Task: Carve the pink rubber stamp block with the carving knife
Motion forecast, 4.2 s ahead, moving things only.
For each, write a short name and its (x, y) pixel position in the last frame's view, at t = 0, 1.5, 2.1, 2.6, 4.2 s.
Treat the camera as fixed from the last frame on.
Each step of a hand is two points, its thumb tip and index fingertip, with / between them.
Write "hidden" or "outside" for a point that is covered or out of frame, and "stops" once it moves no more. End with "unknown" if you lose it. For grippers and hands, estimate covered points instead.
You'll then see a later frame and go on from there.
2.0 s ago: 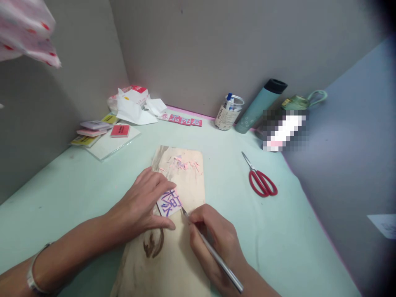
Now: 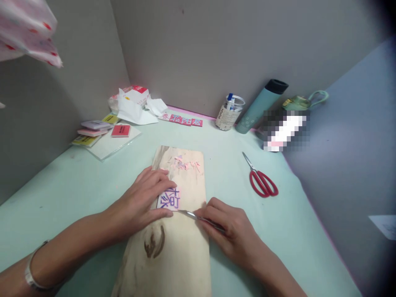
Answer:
silver carving knife: (203, 220) (202, 216) (199, 215) stops
left hand: (169, 208)/(176, 189) (169, 207)/(176, 190) (162, 204)/(169, 185) (162, 201)/(170, 183) (168, 202)/(174, 184)
right hand: (203, 219)/(193, 221) (204, 215)/(195, 215) (207, 217)/(203, 225) (203, 218)/(199, 223) (202, 219)/(197, 223)

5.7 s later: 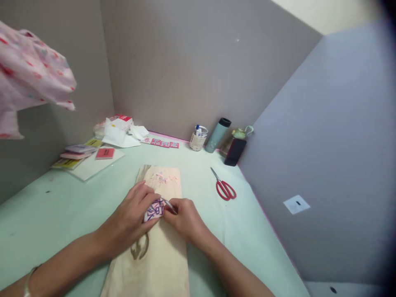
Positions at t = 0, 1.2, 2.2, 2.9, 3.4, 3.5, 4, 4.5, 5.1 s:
silver carving knife: (173, 209) (175, 211) (178, 209) (177, 209) (176, 211) (177, 211) (179, 205) (179, 204) (183, 207)
left hand: (156, 211)/(164, 201) (155, 212)/(159, 200) (160, 217)/(155, 197) (161, 215)/(160, 184) (162, 215)/(165, 200) (162, 215)/(164, 197) (162, 220)/(167, 195) (162, 216)/(164, 194) (153, 214)/(160, 198)
right hand: (165, 213)/(173, 219) (166, 214)/(177, 219) (165, 217)/(174, 221) (164, 214)/(173, 222) (168, 214)/(179, 218) (169, 215)/(179, 218) (173, 214)/(174, 221) (171, 213)/(173, 221) (180, 209)/(172, 210)

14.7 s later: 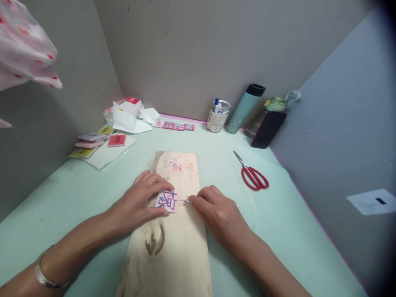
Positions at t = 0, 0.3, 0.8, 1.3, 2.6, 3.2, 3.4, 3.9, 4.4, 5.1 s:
pink rubber stamp block with purple character: (166, 201) (166, 201) (165, 201) (166, 202) (166, 201) (166, 201) (166, 201) (166, 201) (166, 202) (174, 209)
silver carving knife: (204, 203) (203, 203) (203, 203) (204, 203) (202, 204) (203, 209) (204, 209) (204, 210) (205, 211) (211, 211)
left hand: (167, 207)/(174, 192) (167, 207)/(174, 192) (167, 206)/(174, 192) (166, 207)/(174, 192) (167, 207)/(174, 191) (167, 207)/(173, 191) (168, 207)/(173, 191) (167, 207)/(173, 192) (168, 207)/(173, 191) (176, 215)/(181, 197)
right hand: (201, 202)/(189, 204) (199, 203)/(188, 205) (199, 204)/(189, 207) (199, 202)/(189, 204) (196, 205)/(192, 214) (195, 207)/(186, 210) (195, 207)/(186, 210) (195, 209)/(188, 214) (194, 212)/(188, 218) (186, 213)/(188, 215)

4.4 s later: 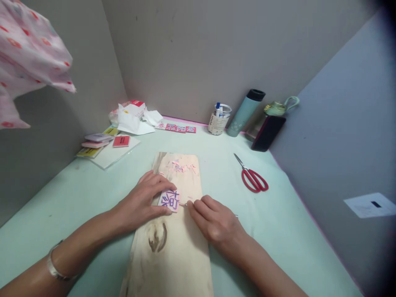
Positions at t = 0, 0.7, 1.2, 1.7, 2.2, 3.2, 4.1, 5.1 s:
pink rubber stamp block with purple character: (169, 201) (177, 208) (175, 209) (173, 206) (163, 185) (151, 189) (170, 197) (171, 198)
silver carving knife: (206, 210) (212, 211) (202, 208) (204, 197) (197, 190) (201, 200) (205, 204) (215, 214)
left hand: (171, 206)/(176, 191) (178, 214)/(184, 197) (177, 211)/(182, 200) (173, 210)/(178, 192) (165, 190)/(164, 171) (157, 196)/(152, 171) (172, 202)/(175, 186) (171, 203)/(177, 187)
right hand: (196, 211)/(190, 217) (189, 212)/(190, 214) (191, 210)/(195, 218) (195, 200)/(198, 205) (182, 199)/(188, 191) (184, 184)/(185, 196) (197, 193)/(189, 177) (192, 200)/(190, 204)

